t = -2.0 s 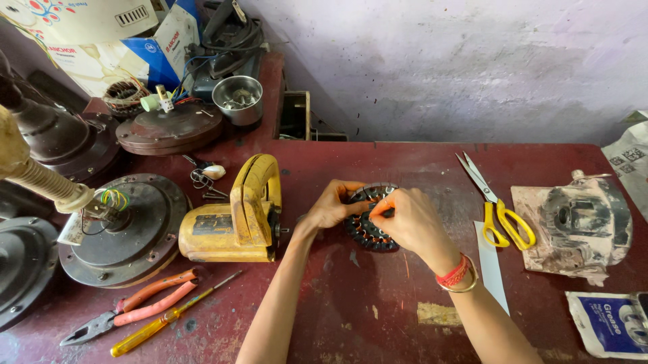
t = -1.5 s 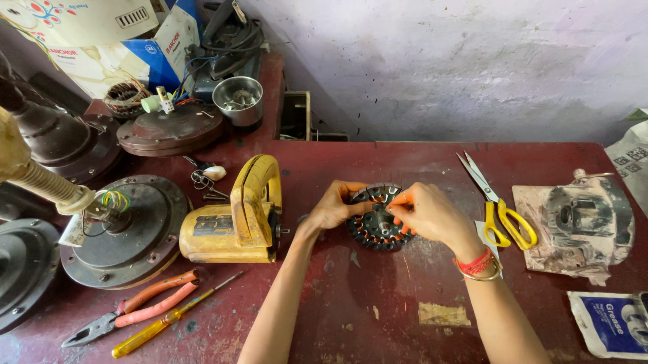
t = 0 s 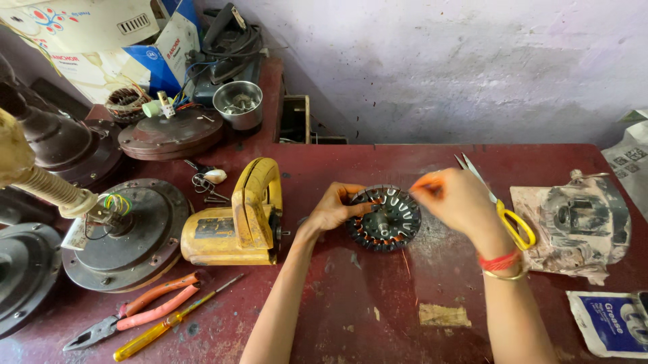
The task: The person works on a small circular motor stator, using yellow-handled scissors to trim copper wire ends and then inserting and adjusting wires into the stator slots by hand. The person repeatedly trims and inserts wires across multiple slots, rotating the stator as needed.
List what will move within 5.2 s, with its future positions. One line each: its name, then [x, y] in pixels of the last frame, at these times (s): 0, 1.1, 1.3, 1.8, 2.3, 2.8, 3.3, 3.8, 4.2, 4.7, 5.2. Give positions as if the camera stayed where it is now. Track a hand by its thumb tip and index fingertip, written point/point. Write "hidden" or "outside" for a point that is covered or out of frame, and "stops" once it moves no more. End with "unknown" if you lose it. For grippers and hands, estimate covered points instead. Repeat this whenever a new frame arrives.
yellow-handled scissors: [499, 205] [485, 199] [487, 200] [497, 201] [470, 188] [456, 201] [455, 216] [430, 219] [428, 219] [429, 216] [422, 219]
right hand: [420, 195]/[422, 191] [487, 224]/[497, 208] [484, 230]/[496, 216] [492, 230]/[506, 214] [478, 227]/[490, 185] [480, 244]/[476, 196] [493, 250]/[467, 208] [467, 251]/[444, 209] [465, 248]/[443, 212] [447, 251]/[442, 209] [440, 253]/[433, 214]

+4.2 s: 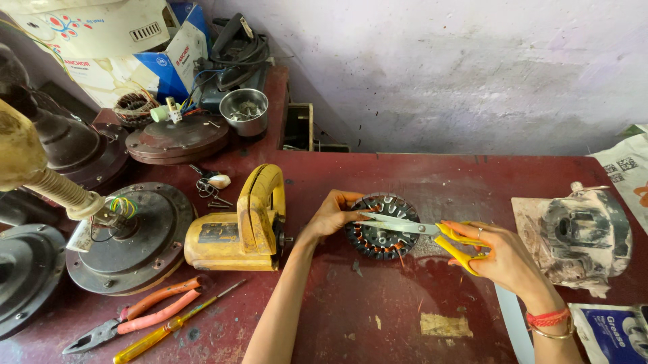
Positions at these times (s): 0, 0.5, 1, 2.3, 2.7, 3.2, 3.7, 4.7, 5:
yellow-handled scissors: [431, 230] [432, 226] [426, 229] [479, 225] stops
right hand: [468, 259]/[446, 223] [449, 262]/[445, 220] [443, 263]/[437, 225] [482, 265]/[495, 233] [478, 292]/[458, 254] outside outside outside outside

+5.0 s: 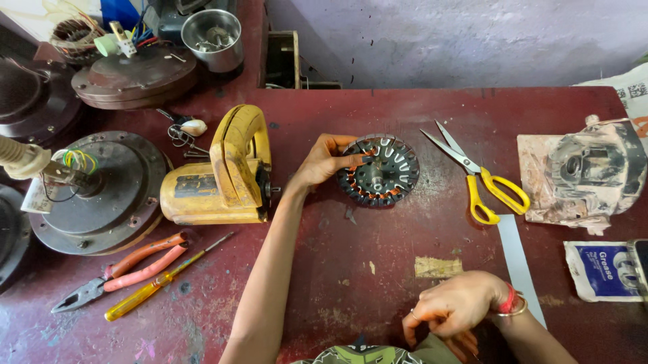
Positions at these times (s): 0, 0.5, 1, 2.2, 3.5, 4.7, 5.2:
thin copper wire: hidden [415, 181] [442, 141] [377, 167] [376, 173] [453, 142] [449, 135]
left hand: [365, 162]/[370, 147] [361, 161]/[368, 146] [362, 166]/[368, 150] [365, 166]/[372, 146] [359, 168]/[366, 148] [399, 176]/[405, 122] [382, 150]/[384, 142]
right hand: [436, 338]/[418, 348] [410, 167]/[410, 185] [450, 80]/[432, 104] [380, 166]/[380, 179] [381, 175]/[383, 173] [552, 102]/[490, 130] [566, 93]/[519, 113]

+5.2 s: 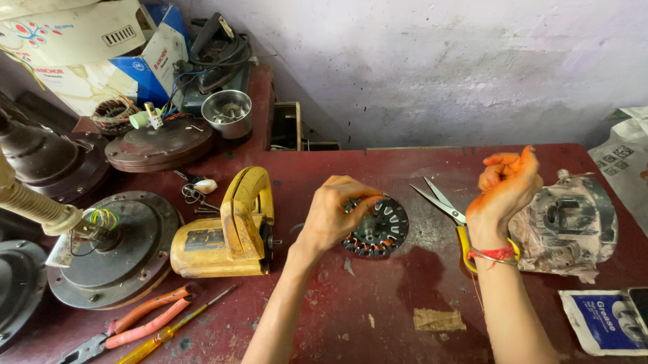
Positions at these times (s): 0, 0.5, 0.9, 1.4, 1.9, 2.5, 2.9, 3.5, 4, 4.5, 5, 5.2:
thin copper wire: [435, 187] [420, 172] [384, 192] [388, 193] [392, 189] [397, 197] [398, 201] [397, 201] [392, 204] [392, 196] [376, 187] [378, 185]
left hand: [375, 201]/[376, 193] [342, 190]/[344, 180] [370, 194]/[371, 186] [373, 204]/[378, 194] [370, 209]/[389, 188] [368, 215]/[395, 185] [363, 214]/[392, 182] [366, 215]/[390, 181] [365, 217]/[389, 183] [362, 216]/[380, 176] [356, 207]/[368, 164] [346, 191]/[356, 159]
right hand: [537, 151]/[498, 168] [504, 146]/[499, 159] [390, 199]/[383, 184] [399, 190]/[398, 186] [393, 188]/[389, 184] [404, 202]/[401, 196] [408, 205]/[403, 199] [408, 206]/[408, 205] [401, 209]/[401, 208] [403, 198]/[402, 196] [384, 186]/[382, 180] [389, 182]/[385, 179]

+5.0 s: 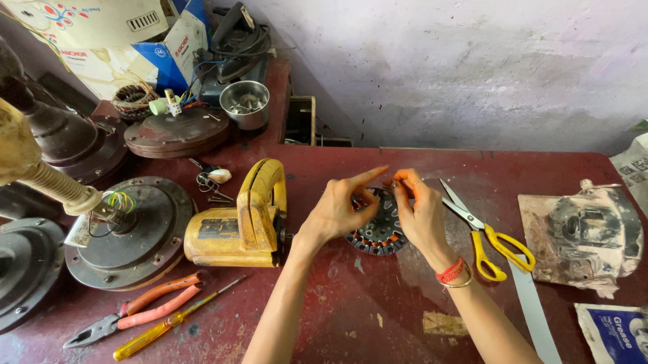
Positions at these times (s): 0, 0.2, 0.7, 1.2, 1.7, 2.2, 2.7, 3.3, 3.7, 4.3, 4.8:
thin copper wire: [391, 185] [393, 184] [399, 181] [401, 189] [405, 189] [407, 190] [398, 188] [406, 183] [405, 182] [410, 183] [411, 182]
left hand: [370, 205]/[384, 162] [360, 189]/[372, 157] [363, 189]/[375, 169] [383, 199]/[387, 180] [377, 192]/[384, 179] [386, 206]/[387, 180] [381, 209]/[387, 182] [384, 217]/[388, 183] [389, 221]/[387, 175] [381, 222]/[386, 176] [382, 222]/[387, 177]
right hand: [398, 185]/[397, 178] [404, 181]/[400, 177] [417, 176]/[411, 176] [416, 183]/[411, 184] [423, 180]/[415, 184] [420, 184]/[410, 185] [407, 187]/[404, 187] [415, 180]/[410, 178] [415, 180]/[410, 178] [420, 179]/[413, 178] [420, 178]/[414, 177]

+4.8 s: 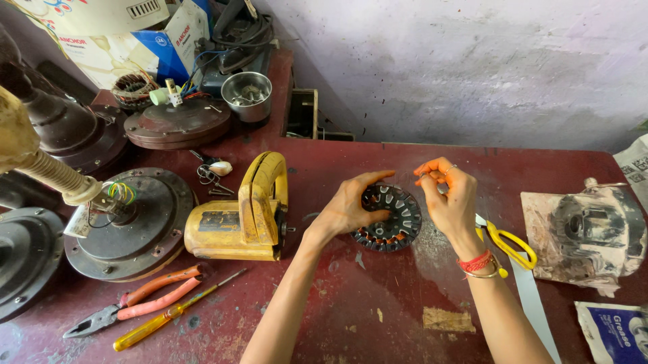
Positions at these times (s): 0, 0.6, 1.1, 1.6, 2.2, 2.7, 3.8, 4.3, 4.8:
thin copper wire: [416, 177] [413, 171] [418, 169] [431, 165] [433, 166] [431, 164] [424, 174] [401, 181] [396, 181]
left hand: [386, 217]/[392, 171] [389, 222]/[391, 154] [395, 222]/[396, 154] [391, 224]/[395, 155] [391, 224]/[396, 156] [391, 223]/[394, 154] [393, 214]/[391, 154] [380, 212]/[392, 159] [386, 202]/[385, 194]
right hand: [426, 173]/[420, 172] [422, 169]/[420, 165] [423, 171]/[423, 166] [436, 166]/[437, 163] [440, 165]/[439, 163] [438, 164]/[437, 162] [431, 170]/[427, 168] [412, 179]/[404, 181] [409, 181]/[402, 180]

